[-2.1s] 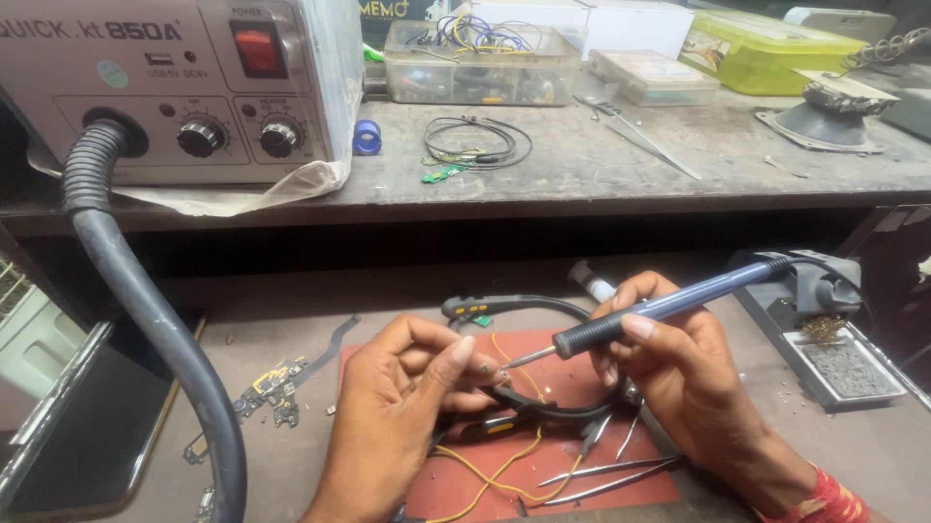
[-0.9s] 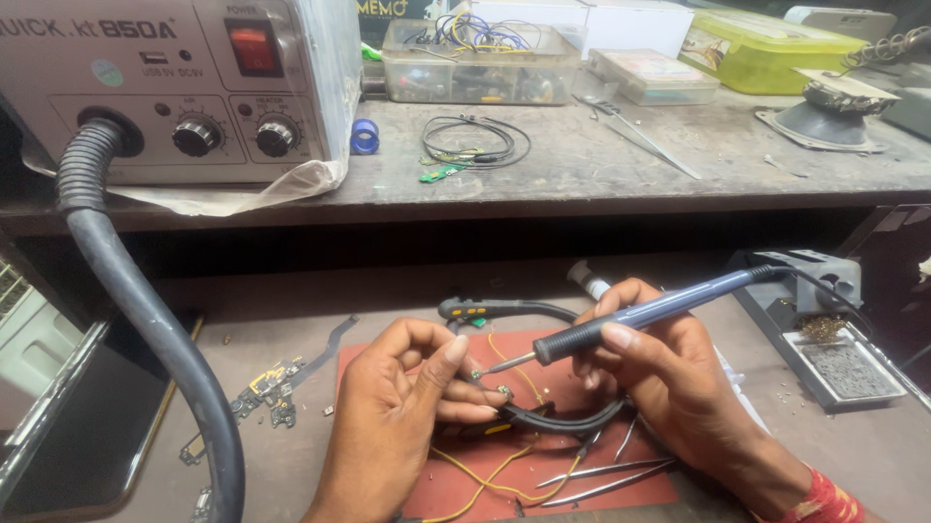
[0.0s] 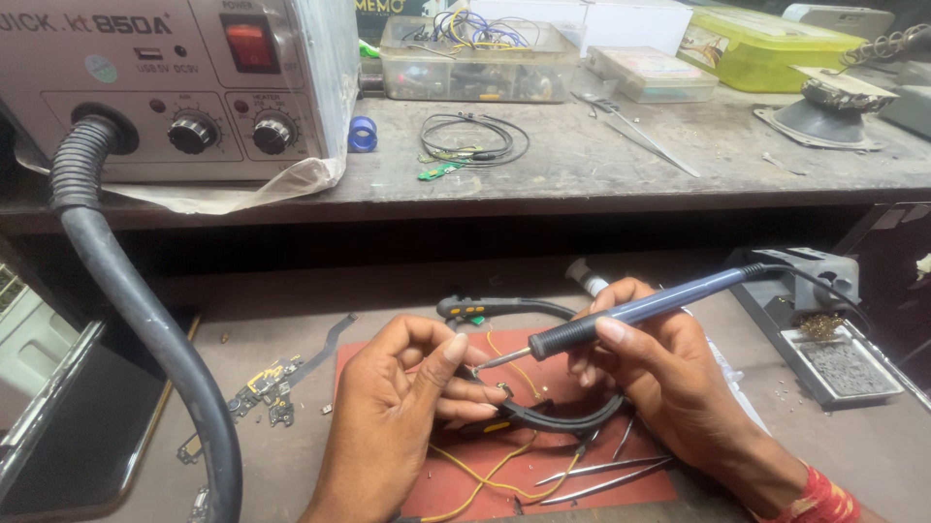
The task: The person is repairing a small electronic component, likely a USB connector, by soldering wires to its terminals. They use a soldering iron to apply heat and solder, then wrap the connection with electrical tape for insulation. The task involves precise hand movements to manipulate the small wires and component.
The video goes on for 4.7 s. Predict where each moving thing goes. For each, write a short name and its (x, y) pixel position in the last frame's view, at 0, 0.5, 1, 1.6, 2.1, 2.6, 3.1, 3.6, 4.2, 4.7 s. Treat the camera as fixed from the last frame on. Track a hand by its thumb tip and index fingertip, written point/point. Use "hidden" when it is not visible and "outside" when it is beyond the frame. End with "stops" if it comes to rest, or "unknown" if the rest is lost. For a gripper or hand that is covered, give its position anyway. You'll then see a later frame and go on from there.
blue soldering iron: (637, 311) (637, 310) (634, 309) (634, 307) (633, 309) (633, 308) (642, 302) (656, 296) stops
small silver battery with yellow tape: (468, 372) (469, 374) (470, 372) (470, 371) (470, 372) (472, 372) (477, 369) (484, 378) (489, 366) (478, 374)
left hand: (451, 342)/(465, 345) (453, 341)/(469, 347) (451, 340)/(468, 345) (452, 342)/(470, 338) (451, 339)/(468, 339) (451, 336)/(471, 339) (454, 340)/(471, 340) (476, 355)/(487, 348) (476, 356)/(483, 358) (467, 346)/(480, 352)
right hand: (610, 324)/(597, 319) (609, 323)/(597, 319) (609, 319)/(596, 319) (608, 319)/(595, 316) (608, 319)/(595, 312) (608, 319)/(597, 314) (619, 310)/(604, 307) (641, 297)/(619, 299) stops

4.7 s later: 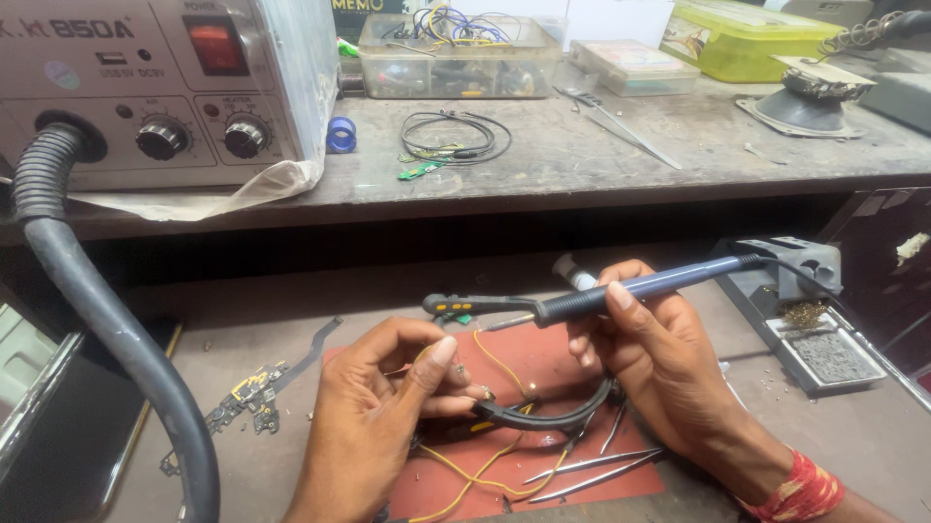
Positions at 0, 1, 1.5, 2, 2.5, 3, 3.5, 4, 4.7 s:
blue soldering iron: (639, 289) (626, 311) (625, 312) (626, 310) (625, 310) (624, 313) (622, 313) (637, 304) (637, 302)
right hand: (623, 287)/(603, 295) (591, 320)/(597, 322) (590, 322)/(596, 323) (591, 317)/(597, 323) (592, 321)/(598, 323) (589, 323)/(596, 323) (587, 323)/(593, 323) (606, 307)/(606, 311) (624, 292)/(584, 285)

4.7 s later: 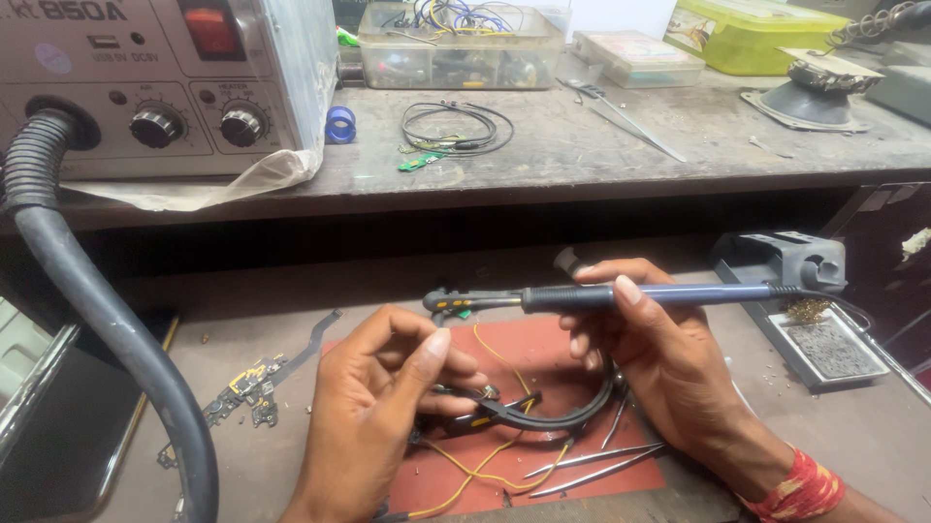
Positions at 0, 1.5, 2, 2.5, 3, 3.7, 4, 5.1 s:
blue soldering iron: (640, 295) (671, 286) (675, 290) (678, 289) (678, 290) (712, 255) (758, 234) (815, 354)
left hand: (440, 336)/(452, 346) (461, 365)/(462, 359) (476, 382)/(474, 370) (494, 400)/(468, 382) (482, 392)/(478, 371) (474, 390)/(497, 364) (472, 383)/(491, 358) (482, 391)/(491, 374)
right hand: (627, 285)/(586, 278) (658, 267)/(642, 277) (655, 272)/(642, 277) (659, 270)/(644, 275) (656, 273)/(627, 269) (744, 239)/(667, 228) (818, 251)/(752, 239) (880, 373)/(794, 341)

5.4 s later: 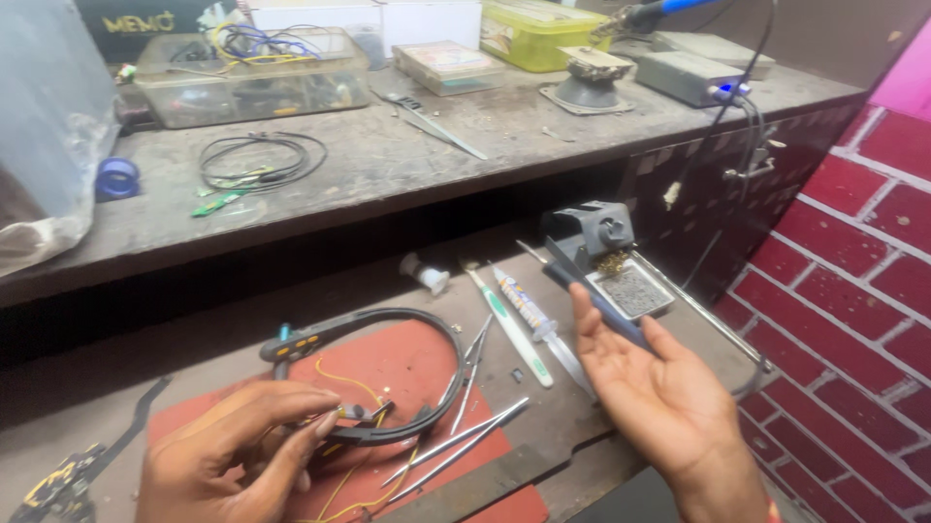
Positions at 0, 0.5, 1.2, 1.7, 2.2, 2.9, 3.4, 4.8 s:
blue soldering iron: (604, 308) (600, 319) (603, 328) (605, 336) stops
small silver battery with yellow tape: (351, 413) (358, 412) (353, 413) (342, 405) (334, 397) (350, 381) (358, 384) (366, 375)
thin yellow wire: (327, 513) (325, 519) (320, 520) outside outside outside stops
left hand: (318, 431)/(329, 405) (324, 425)/(333, 402) (326, 424)/(343, 400) (312, 416)/(323, 387) (303, 414)/(308, 374) (288, 418)/(282, 396) (322, 439)/(316, 392) (312, 433)/(319, 405)
right hand: (644, 316)/(589, 296) (635, 323)/(570, 303) (631, 324)/(564, 306) (495, 328)/(475, 310) (341, 413)/(322, 381) (352, 387)/(345, 373) (360, 389)/(351, 383) (376, 367)/(367, 365)

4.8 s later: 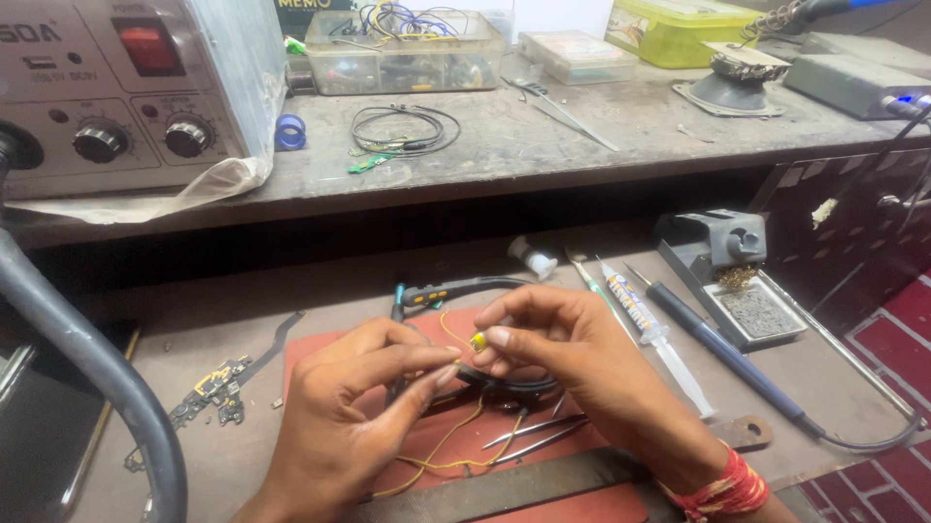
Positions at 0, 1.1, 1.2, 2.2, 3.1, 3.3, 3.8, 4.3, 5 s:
left hand: (442, 380)/(452, 355) (450, 394)/(451, 370) (451, 398)/(452, 371) (443, 408)/(453, 375) (443, 408)/(453, 375) (445, 403)/(455, 378) (452, 399)/(456, 372) (451, 400)/(455, 375) (449, 403)/(450, 382)
right hand: (498, 332)/(486, 330) (490, 349)/(472, 335) (489, 351)/(471, 338) (486, 364)/(471, 337) stops

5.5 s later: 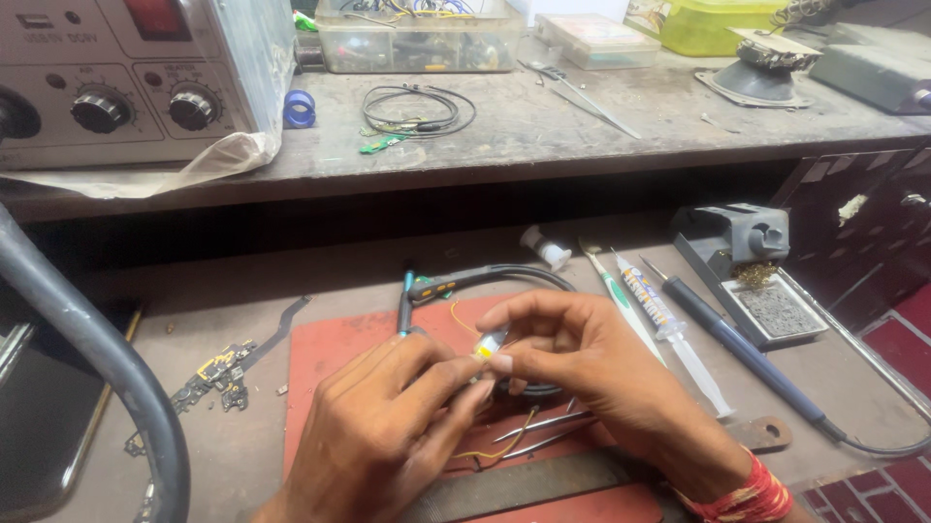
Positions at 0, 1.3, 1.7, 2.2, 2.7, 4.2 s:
thin yellow wire: (457, 456) (443, 456) (443, 456) (445, 457) (447, 457) (477, 447)
left hand: (481, 393)/(478, 371) (461, 373)/(465, 365) (469, 382)/(470, 365) stops

